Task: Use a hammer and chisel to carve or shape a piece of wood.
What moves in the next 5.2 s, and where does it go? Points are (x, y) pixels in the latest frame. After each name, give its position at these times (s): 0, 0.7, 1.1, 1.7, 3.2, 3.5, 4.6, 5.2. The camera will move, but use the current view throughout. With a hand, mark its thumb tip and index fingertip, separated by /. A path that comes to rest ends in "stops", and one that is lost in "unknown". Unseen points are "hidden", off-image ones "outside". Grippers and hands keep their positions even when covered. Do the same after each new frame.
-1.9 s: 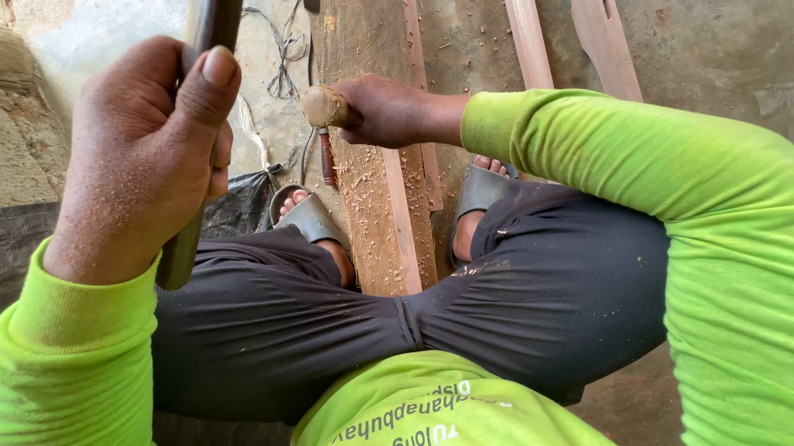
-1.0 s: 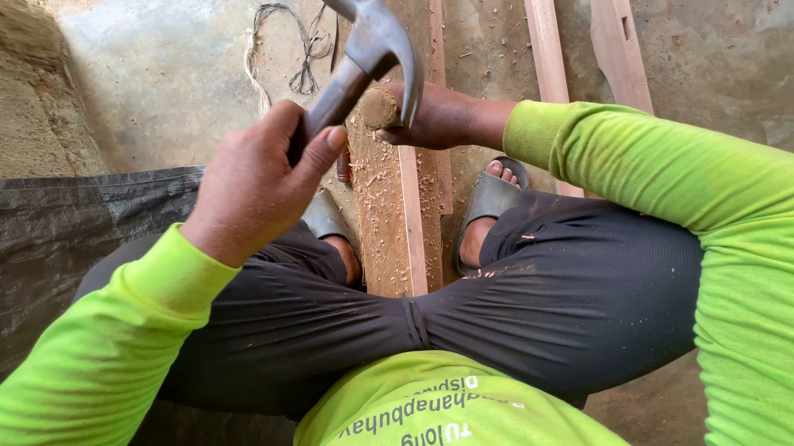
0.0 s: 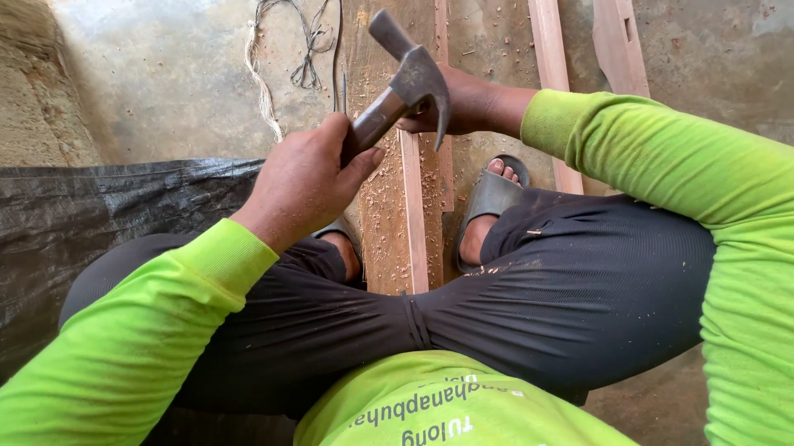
claw hammer: (378, 119) (384, 107) (378, 98) (378, 101) (380, 102) (383, 103) (379, 113) (381, 105)
wide chisel with tan wooden handle: (411, 109) (437, 101) (433, 100) (433, 101) (438, 102) (438, 103) hidden (432, 116)
left hand: (381, 156)/(343, 154) (392, 145)/(353, 144) (388, 137)/(348, 138) (389, 138)/(347, 142) (391, 143)/(350, 149) (392, 144)/(351, 147) (386, 148)/(351, 128) (385, 142)/(341, 144)
right hand: (403, 125)/(403, 109) (416, 130)/(406, 108) (410, 136)/(408, 118) (408, 138)/(402, 116) (411, 136)/(406, 118) (409, 138)/(404, 119) (412, 129)/(417, 119) (417, 147)/(413, 133)

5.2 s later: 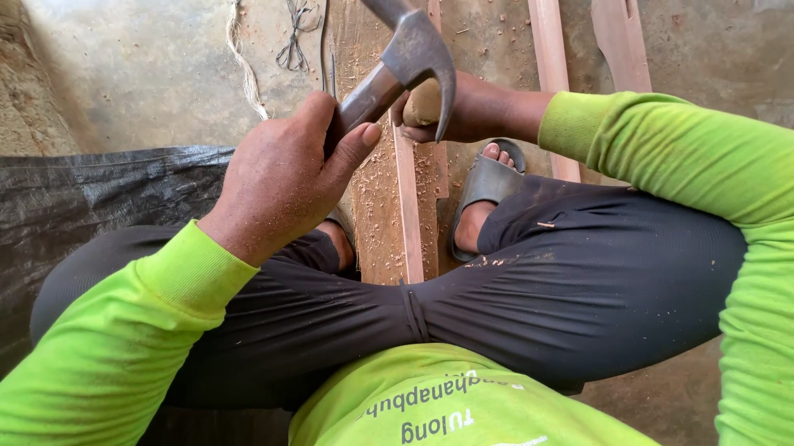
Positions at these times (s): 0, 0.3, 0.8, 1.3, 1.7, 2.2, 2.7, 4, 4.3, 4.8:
claw hammer: (370, 97) (374, 93) (375, 100) (383, 110) (382, 130) (383, 131) (384, 114) (389, 126) stops
wide chisel with tan wooden handle: (422, 107) (431, 105) (425, 110) (421, 121) (423, 120) (426, 120) (429, 119) (431, 128) stops
left hand: (374, 136)/(328, 138) (378, 131)/(335, 132) (379, 137)/(335, 139) (385, 144)/(339, 146) (382, 163)/(336, 160) (382, 162)/(339, 155) (384, 148)/(339, 143) (390, 158)/(344, 155) stops

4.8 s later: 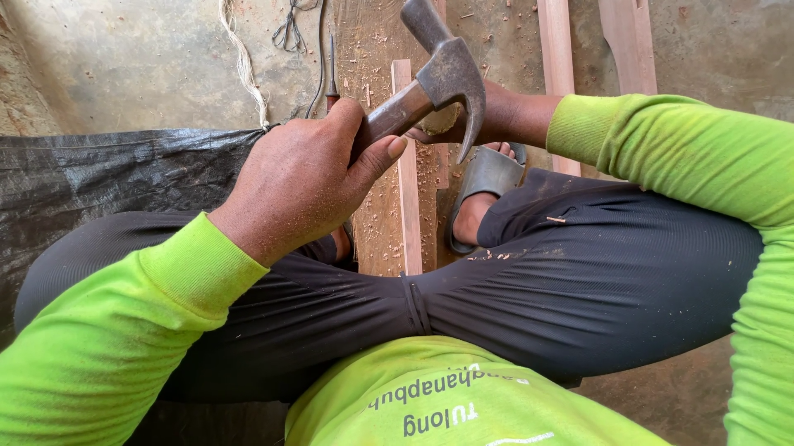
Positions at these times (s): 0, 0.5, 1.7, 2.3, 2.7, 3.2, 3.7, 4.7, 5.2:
claw hammer: hidden hidden (472, 108) hidden (443, 127) hidden (499, 104) (457, 144) (444, 66)
wide chisel with tan wooden handle: (437, 121) (434, 125) (432, 122) (432, 120) (431, 119) (431, 117) (415, 112) (437, 82) (450, 64)
left hand: (399, 146)/(350, 144) (399, 151)/(350, 148) (391, 155)/(345, 153) (392, 161)/(348, 156) (394, 150)/(348, 149) (395, 151)/(349, 151) (380, 147)/(338, 143) (386, 154)/(343, 147) (389, 95)/(334, 113)
right hand: (414, 143)/(414, 123) (413, 146)/(402, 122) (416, 135)/(415, 115) (418, 139)/(399, 109) (418, 131)/(415, 113) (411, 138)/(406, 121) (405, 134)/(402, 106) (412, 128)/(413, 111) (429, 99)/(426, 80)

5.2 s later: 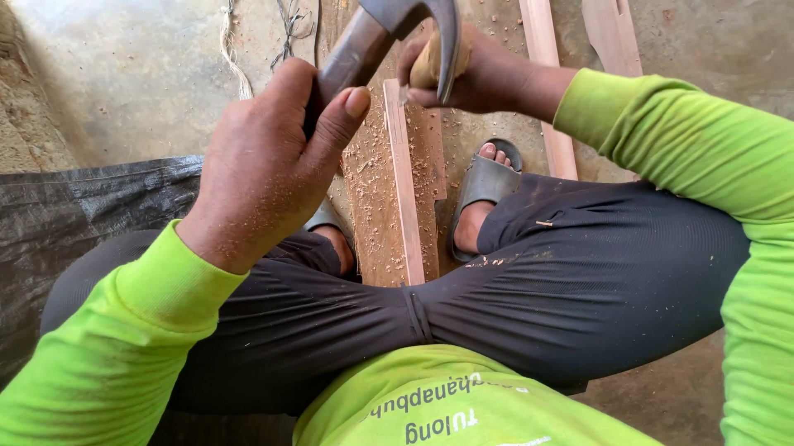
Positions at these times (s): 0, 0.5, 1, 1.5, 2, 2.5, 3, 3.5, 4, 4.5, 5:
claw hammer: (354, 56) (327, 82) (335, 82) (271, 51) (259, 66) (261, 57) (252, 73) stops
wide chisel with tan wooden handle: (432, 67) (431, 85) (433, 94) (486, 63) (542, 99) (536, 111) (530, 107) (522, 80) stops
narrow chisel with dark red handle: (332, 106) (332, 106) (332, 106) (332, 106) (332, 106) (332, 106) (330, 90) (278, 58) (291, 117) (358, 71) (419, 51)
left hand: (363, 97)/(315, 118) (371, 112)/(323, 122) (379, 108)/(327, 119) (303, 52)/(278, 76) (283, 99)/(266, 109) (309, 117)/(287, 116) (340, 125)/(324, 134) (297, 85)/(282, 102) (311, 154)/(283, 153) (351, 121)/(320, 143) (336, 56)/(344, 86)
right hand: (414, 102)/(410, 83) (419, 120)/(411, 101) (413, 129)/(403, 110) (467, 90)/(489, 74) (529, 117)/(551, 107) (525, 128)/(547, 120) (521, 119)/(547, 113) outside outside/(634, 331) (419, 204)/(405, 155) (423, 106)/(429, 93)

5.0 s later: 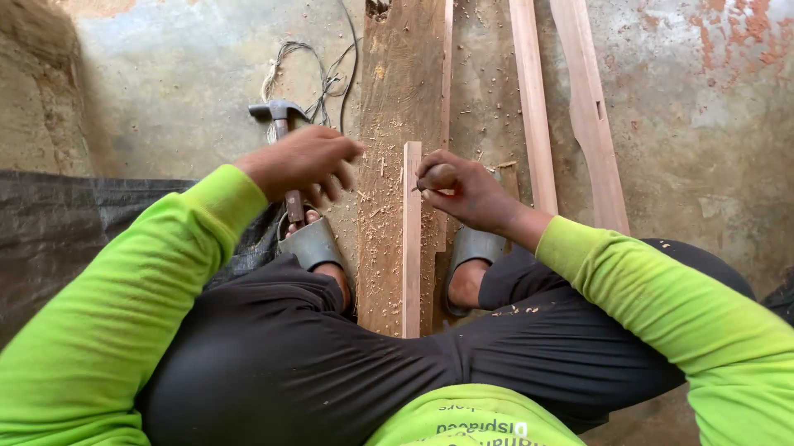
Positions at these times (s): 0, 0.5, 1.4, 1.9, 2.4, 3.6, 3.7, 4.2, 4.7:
claw hammer: (280, 129) (270, 141) (257, 122) (310, 160) (332, 187) (385, 189) stops
narrow chisel with dark red handle: (434, 180) (430, 161) (430, 180) (435, 208) (430, 212) (431, 188) (432, 187) (430, 192) (429, 195)
left hand: (354, 147)/(355, 170) (288, 176)/(267, 174) (263, 165)/(254, 173) (311, 205)/(274, 202) (336, 227)/(292, 214) (383, 224)/(346, 208) stops
right hand: (423, 197)/(429, 188) (428, 182)/(425, 163) (415, 194)/(409, 176) (411, 218)/(408, 206) (411, 221)/(406, 209) (413, 197)/(421, 192) (416, 192)/(422, 186) (415, 202)/(417, 192) (410, 207)/(410, 192)

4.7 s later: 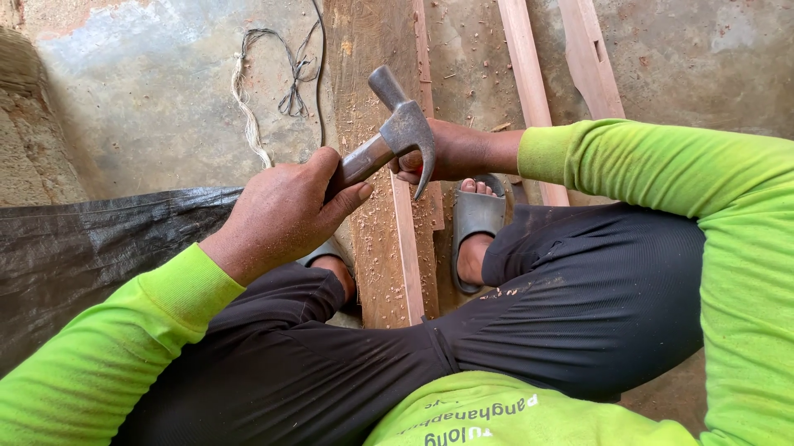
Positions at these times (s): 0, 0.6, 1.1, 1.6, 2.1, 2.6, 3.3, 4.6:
claw hammer: (363, 160) (370, 177) (370, 174) (376, 162) (374, 165) (374, 168) (373, 170) (375, 174)
narrow chisel with dark red handle: (411, 161) (418, 179) (419, 171) (421, 163) (418, 167) (417, 168) (415, 168) hidden

